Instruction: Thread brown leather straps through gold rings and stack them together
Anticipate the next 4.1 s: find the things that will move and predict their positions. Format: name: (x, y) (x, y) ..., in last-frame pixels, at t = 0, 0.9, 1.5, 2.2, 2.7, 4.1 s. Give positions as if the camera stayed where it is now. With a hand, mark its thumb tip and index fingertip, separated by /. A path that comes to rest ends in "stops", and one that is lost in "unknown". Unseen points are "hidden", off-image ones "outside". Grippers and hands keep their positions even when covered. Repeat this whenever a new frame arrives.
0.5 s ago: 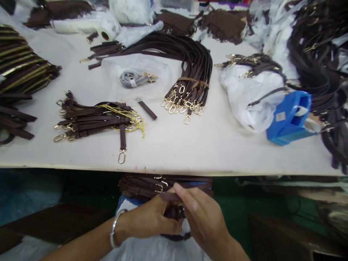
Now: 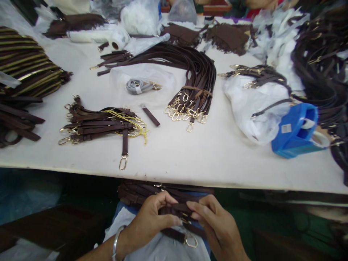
brown leather strap with gold clasps: (179, 216) (177, 218) (177, 219) (174, 220) (169, 205) (171, 211)
left hand: (181, 223)/(178, 209) (180, 226)/(182, 212) (172, 219)/(172, 213) (160, 212)/(154, 213) (180, 222)/(181, 205) (168, 222)/(171, 209)
right hand: (199, 214)/(188, 204) (188, 222)/(184, 213) (183, 224)/(183, 200) (191, 226)/(190, 200) (183, 217)/(175, 198) (180, 219)/(175, 207)

